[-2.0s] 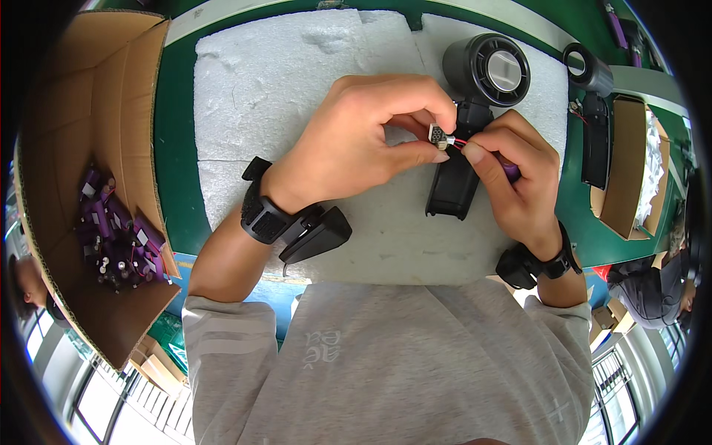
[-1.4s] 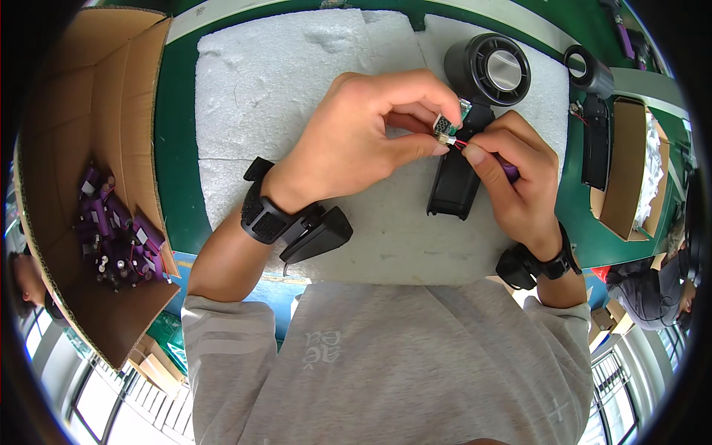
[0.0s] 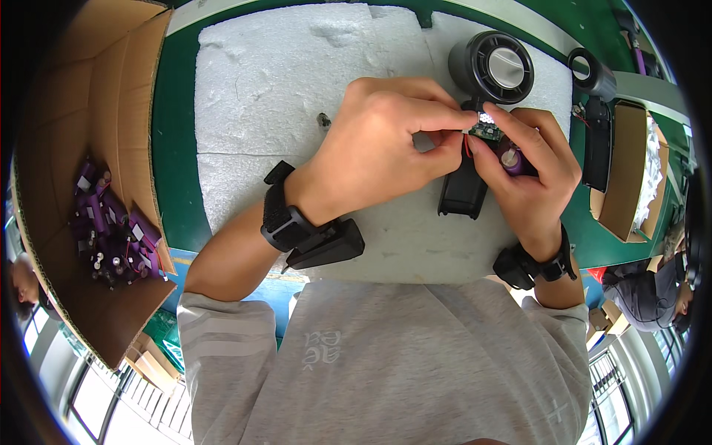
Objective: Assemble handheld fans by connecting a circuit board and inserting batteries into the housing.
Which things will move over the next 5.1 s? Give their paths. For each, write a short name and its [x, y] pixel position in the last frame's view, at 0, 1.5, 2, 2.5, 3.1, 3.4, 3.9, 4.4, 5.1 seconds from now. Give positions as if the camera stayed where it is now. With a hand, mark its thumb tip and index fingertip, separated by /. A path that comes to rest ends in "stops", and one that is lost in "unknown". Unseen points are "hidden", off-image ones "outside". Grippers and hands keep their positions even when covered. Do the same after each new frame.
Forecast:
black handheld fan housing: [478, 116] [477, 115] [476, 117] [477, 116] [451, 89] [452, 89] [454, 90] [452, 83] [452, 92]
small green circuit board: [482, 126] [477, 132] [476, 130] [478, 133] [452, 106] stops
purple battery pack: [513, 160] [522, 164] [521, 168] [517, 179] [500, 143] stops
left hand: [448, 136]/[476, 117] [456, 148]/[464, 119] [454, 142]/[472, 117] [460, 135]/[494, 131] [425, 119]/[463, 96] [425, 117]/[462, 97] [426, 117]/[464, 99] [423, 113]/[463, 96] [428, 123]/[462, 100]
right hand: [478, 143]/[489, 108] [483, 138]/[489, 120] [481, 138]/[489, 121] [486, 189]/[495, 147] [522, 146]/[527, 133] [513, 164]/[520, 154] [519, 164]/[523, 153] [513, 159]/[515, 152] [666, 192]/[668, 180]

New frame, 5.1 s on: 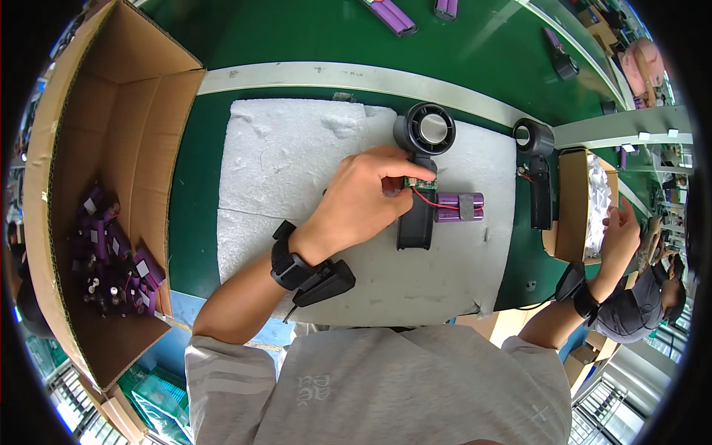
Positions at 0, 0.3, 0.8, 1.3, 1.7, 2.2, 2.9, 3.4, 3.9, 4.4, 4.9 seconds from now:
purple battery pack: [459, 207] [459, 207] [461, 237] [468, 240] [433, 234] [423, 227] [423, 220] [417, 221] [415, 221] [413, 216] [414, 212]
left hand: [404, 196]/[429, 177] [403, 193]/[423, 175] [401, 199]/[426, 176] [407, 203]/[428, 177] [413, 199]/[429, 180] [403, 198]/[430, 178] [409, 193]/[430, 179] [412, 193]/[430, 178] [414, 202]/[431, 177] [409, 218]/[428, 181] [405, 217]/[429, 179]
right hand: [616, 209]/[617, 198] [471, 214]/[469, 182] [460, 264]/[441, 204] [473, 290]/[447, 209] [433, 270]/[431, 205] [427, 265]/[426, 220] [425, 254]/[447, 239] [424, 250]/[454, 231] [422, 249]/[453, 232] [415, 250]/[451, 244] [413, 251]/[445, 239]

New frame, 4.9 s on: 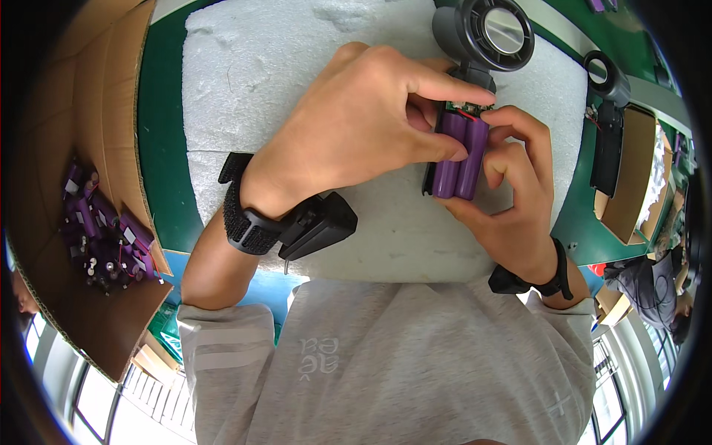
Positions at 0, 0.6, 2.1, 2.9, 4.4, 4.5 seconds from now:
black handheld fan housing: [472, 89] [469, 91] [499, 52] hidden hidden hidden
black handheld fan housing: [610, 118] [610, 118] [610, 118] [612, 110] [490, 116] [490, 116]
small green circuit board: [591, 112] [591, 112] [591, 112] hidden [433, 134] [434, 136]
purple battery pack: [461, 157] [457, 154] [483, 114] hidden hidden hidden
left hand: [441, 150]/[477, 101] [439, 148]/[476, 98] [456, 113]/[482, 56] [158, 120]/[134, 105] [437, 137]/[467, 127] [437, 140]/[469, 131]
right hand: [447, 192]/[492, 188] [446, 200]/[486, 164] [471, 147]/[488, 83] [617, 139]/[629, 109] [487, 151]/[518, 157] [484, 153]/[514, 158]

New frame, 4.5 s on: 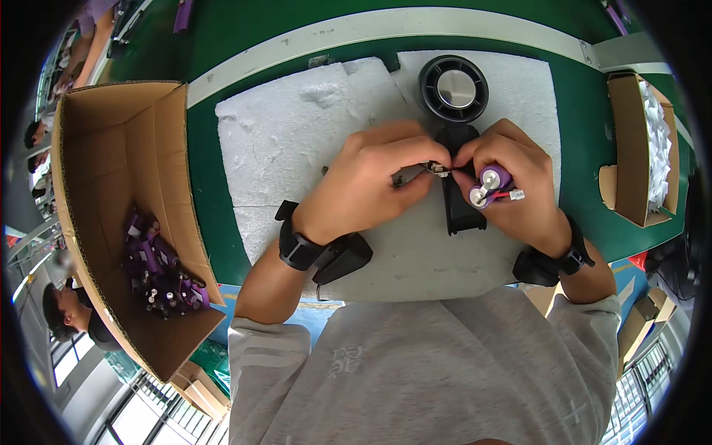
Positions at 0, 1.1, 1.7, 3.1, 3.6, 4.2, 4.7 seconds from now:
small green circuit board: [429, 169] [432, 157] [442, 148] [443, 150] [449, 146] [468, 143] [474, 141]
purple battery pack: [491, 185] [517, 183] hidden [505, 176] [505, 178] [497, 174] [498, 169]
left hand: [418, 173]/[438, 159] [435, 186]/[441, 165] [439, 175]/[438, 166] [424, 179]/[433, 154] [426, 179]/[441, 147] [424, 166]/[445, 130] [425, 162]/[446, 140]
right hand: [463, 174]/[482, 172] [469, 171]/[475, 163] [466, 171]/[460, 157] [466, 174]/[463, 166] [466, 173]/[462, 167] [459, 159]/[460, 129] [461, 156]/[463, 128]

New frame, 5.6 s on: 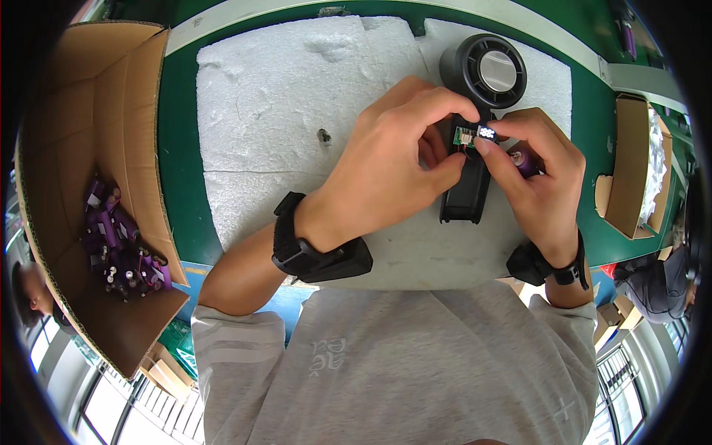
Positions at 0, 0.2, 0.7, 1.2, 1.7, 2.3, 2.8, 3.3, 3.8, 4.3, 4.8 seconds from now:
black handheld fan housing: [474, 123] [473, 124] [474, 123] [474, 123] [474, 125] [475, 125] [450, 97] stops
small green circuit board: [475, 135] [474, 139] [474, 136] [474, 137] [474, 136] [475, 144] [450, 114] stops
purple battery pack: [525, 162] [526, 164] [524, 167] [522, 167] [521, 170] [519, 179] [504, 138] stops
left hand: [449, 158]/[470, 119] [451, 157]/[476, 118] [453, 153]/[460, 118] [454, 154]/[461, 118] [458, 144]/[483, 122] [451, 142]/[486, 130] [426, 133]/[462, 106] [426, 129]/[460, 106] [429, 129]/[462, 107] [434, 126]/[466, 105] [434, 126]/[465, 107]
right hand: [483, 143]/[492, 125] [484, 146]/[491, 127] [483, 145]/[491, 126] [485, 146]/[492, 127] [486, 142]/[491, 128] [490, 187]/[498, 162] [519, 155]/[520, 139] [516, 151]/[524, 141] [522, 149]/[524, 141] [526, 147]/[528, 138] [674, 172]/[674, 170]

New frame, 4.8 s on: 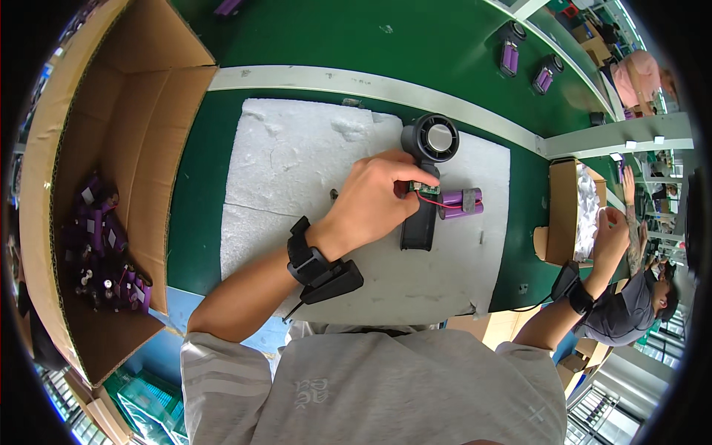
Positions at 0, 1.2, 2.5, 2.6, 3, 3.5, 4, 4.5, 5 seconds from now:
black handheld fan housing: [425, 178] [417, 179] [420, 179] [420, 180] [419, 178] [420, 180] [422, 176] [421, 186] [444, 146]
small green circuit board: [423, 187] [419, 190] [423, 191] [423, 192] [420, 191] [418, 193] [420, 189] [418, 198] [441, 152]
purple battery pack: [461, 202] [465, 231] [422, 227] [422, 226] [421, 221] [420, 222] [421, 216] [419, 227] [437, 182]
left hand: [410, 197]/[432, 184] [401, 205]/[420, 184] [403, 204]/[428, 185] [403, 203]/[428, 184] [403, 198]/[426, 183] [405, 221]/[427, 184] [409, 217]/[427, 180] [411, 222]/[428, 187] [413, 202]/[425, 157]
right hand: [602, 204]/[603, 203] [470, 282]/[432, 210] [424, 261]/[428, 227] [423, 260]/[430, 233] [418, 253]/[438, 243] [417, 254]/[438, 241] [416, 248]/[429, 201] [416, 260]/[417, 211] [429, 211]/[442, 163]

